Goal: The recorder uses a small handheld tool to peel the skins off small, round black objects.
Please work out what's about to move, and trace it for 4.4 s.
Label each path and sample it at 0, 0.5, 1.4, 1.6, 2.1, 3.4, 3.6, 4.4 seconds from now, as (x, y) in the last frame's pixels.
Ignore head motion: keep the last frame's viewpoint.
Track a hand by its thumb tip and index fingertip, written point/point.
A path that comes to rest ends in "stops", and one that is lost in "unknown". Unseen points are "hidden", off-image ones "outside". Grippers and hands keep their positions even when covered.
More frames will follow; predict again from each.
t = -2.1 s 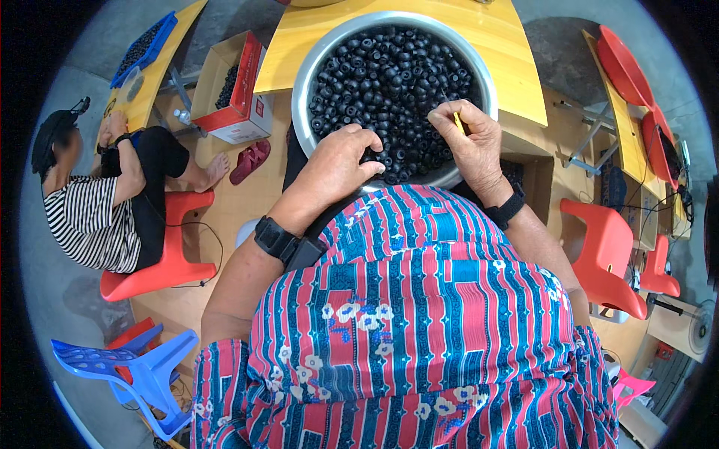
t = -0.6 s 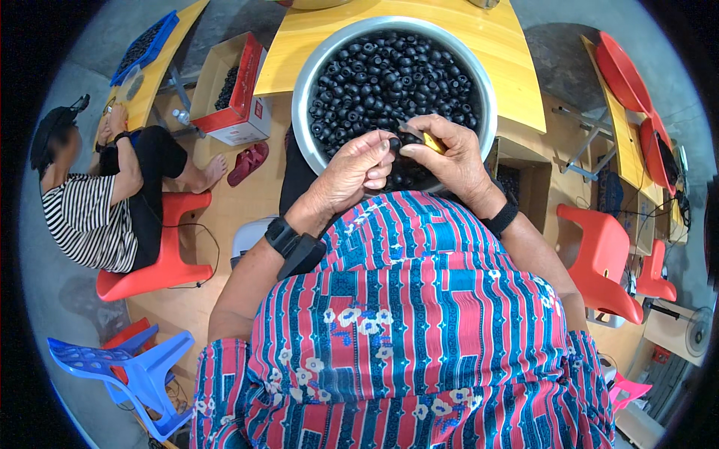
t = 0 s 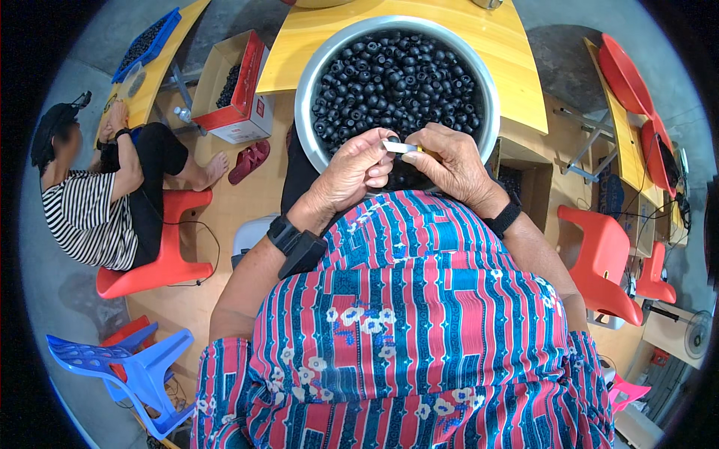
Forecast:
small yellow-handled knife: (411, 148) (413, 149) (418, 145) (420, 147) (421, 148) (426, 129) (426, 134) (428, 140)
left hand: (384, 141)/(395, 140) (386, 141)/(399, 143) (390, 143)/(408, 136) (392, 140)/(404, 136) (381, 132)/(392, 132) (390, 142)/(400, 141) (389, 143)/(395, 138) (399, 157)/(390, 142)
right hand: (407, 158)/(410, 148) (409, 156)/(412, 150) (406, 154)/(399, 132) (409, 154)/(401, 133) (407, 160)/(416, 147) (415, 140)/(422, 135) (403, 151)/(409, 134) (404, 153)/(404, 140)

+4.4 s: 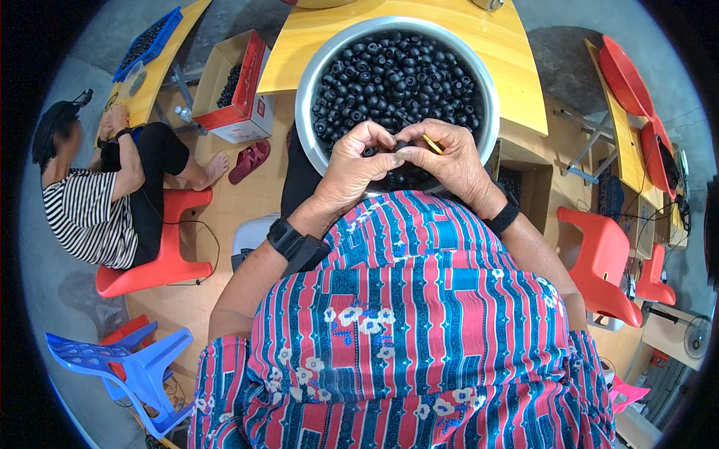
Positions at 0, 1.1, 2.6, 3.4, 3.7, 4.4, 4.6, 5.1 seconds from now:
small yellow-handled knife: (427, 140) (408, 150) (431, 126) (447, 126) (446, 124) (448, 123) (448, 126) (429, 145)
small round black fruit: (401, 147) (392, 143) (391, 142) (361, 129) hidden hidden hidden hidden
small round black fruit: hidden hidden hidden hidden hidden (354, 192) (372, 163) (406, 146)
left hand: (398, 158)/(390, 143) (385, 139)/(398, 143) (382, 135)/(397, 142) (351, 119)/(371, 119) (373, 158)/(382, 158) (349, 198)/(358, 182) (366, 171)/(372, 154) (400, 150)/(410, 147)
right hand: (403, 154)/(403, 141) (403, 162)/(412, 150) (417, 137)/(419, 124) (426, 129)/(422, 125) (425, 128)/(420, 125) (426, 127)/(423, 126) (425, 132)/(423, 128) (410, 158)/(402, 134)

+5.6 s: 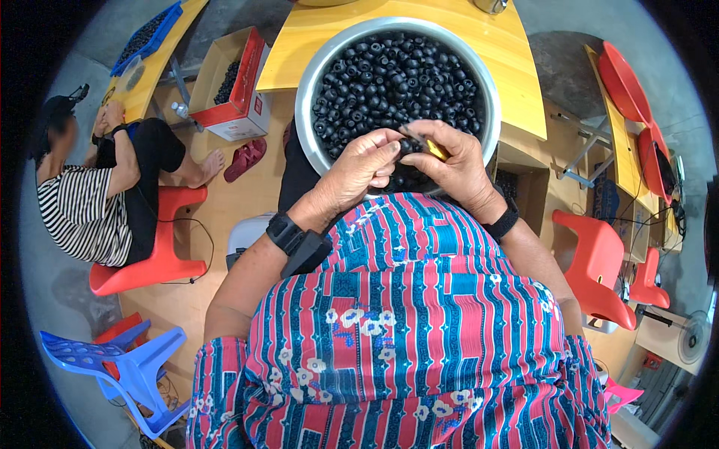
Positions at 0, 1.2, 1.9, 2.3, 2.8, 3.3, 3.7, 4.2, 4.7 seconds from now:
small yellow-handled knife: (427, 144) (416, 132) (413, 154) (412, 158) (420, 144) (455, 127) (453, 126) (452, 126) (449, 132)
small round black fruit: (404, 146) (396, 153) (388, 147) (386, 147) (387, 142) (378, 148) hidden hidden hidden
left hand: (398, 145)/(405, 148) (391, 147)/(401, 152) (384, 145)/(400, 138) (382, 142)/(396, 139) (379, 141)/(393, 139) (377, 143)/(386, 132) (390, 179)/(398, 164) (395, 181)/(403, 171) (401, 158)/(403, 148)
right hand: (409, 158)/(411, 134) (416, 139)/(420, 139) (408, 165)/(393, 134) (412, 165)/(394, 136) (414, 151)/(407, 124) (434, 130)/(436, 105) (434, 130)/(435, 106) (432, 131)/(433, 109) (429, 138)/(425, 120)

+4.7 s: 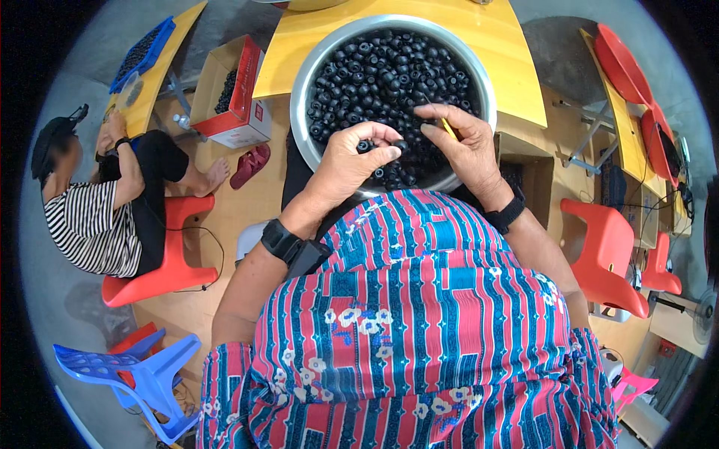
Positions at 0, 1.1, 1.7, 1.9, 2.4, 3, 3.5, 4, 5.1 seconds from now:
small yellow-handled knife: (445, 125) (420, 146) (419, 141) (421, 140) (421, 143) (437, 156) (435, 166) (420, 180) (430, 177)
small round black fruit: (400, 146) (401, 149) (391, 147) (389, 146) (388, 149) (393, 170) (389, 186) (386, 195) (399, 162)
left hand: (398, 155)/(399, 145) (393, 150)/(401, 147) (384, 147)/(391, 146) (383, 148)/(391, 144) (380, 151)/(389, 148) (387, 173)/(399, 167) (384, 187)/(392, 185) (381, 192)/(390, 194) (387, 161)/(397, 158)
right hand: (424, 132)/(419, 114) (405, 159)/(402, 142) (406, 148)/(402, 139) (407, 145)/(404, 140) (406, 149)/(404, 145) (419, 161)/(419, 157) (417, 174)/(415, 166) (409, 190)/(406, 185) (419, 187)/(418, 183)

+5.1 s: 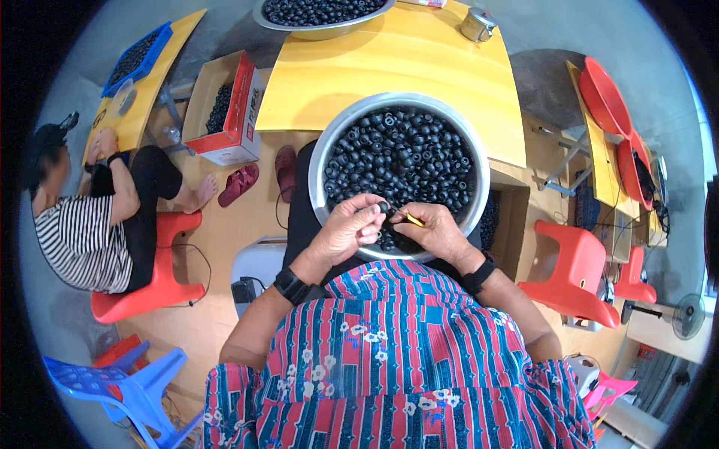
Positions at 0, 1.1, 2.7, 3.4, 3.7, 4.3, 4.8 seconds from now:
small yellow-handled knife: (409, 218) (398, 217) (399, 218) (407, 191) (410, 198) (401, 213) (397, 217)
right hand: (399, 227)/(398, 222) (391, 228)/(394, 219) (392, 228)/(399, 218) (402, 200)/(409, 200) (397, 208)/(398, 206) (397, 220)/(398, 215) (393, 224)/(397, 215)

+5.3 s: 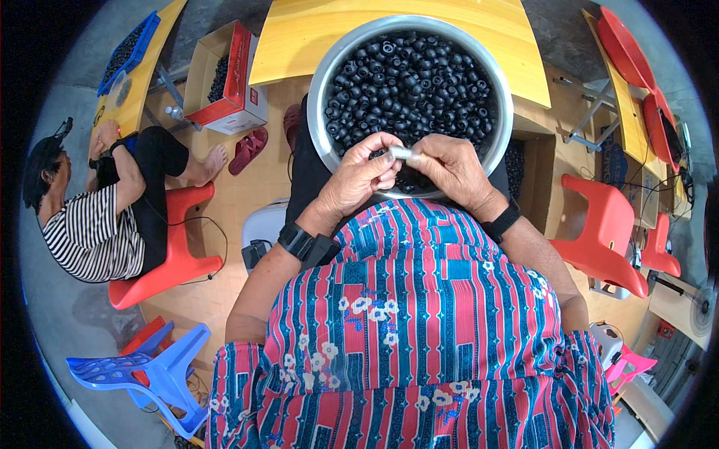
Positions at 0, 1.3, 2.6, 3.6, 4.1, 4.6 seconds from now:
small yellow-handled knife: (411, 155) (417, 163) (416, 157) (439, 117) stops
left hand: (393, 157)/(403, 151) (386, 146)/(396, 140) (393, 156)/(402, 149) (379, 132)/(385, 134) (395, 125)/(391, 127) (400, 136)/(398, 120)
right hand: (413, 157)/(420, 158) (415, 170)/(395, 144) (414, 163)/(418, 155) (441, 125)/(435, 129) stops

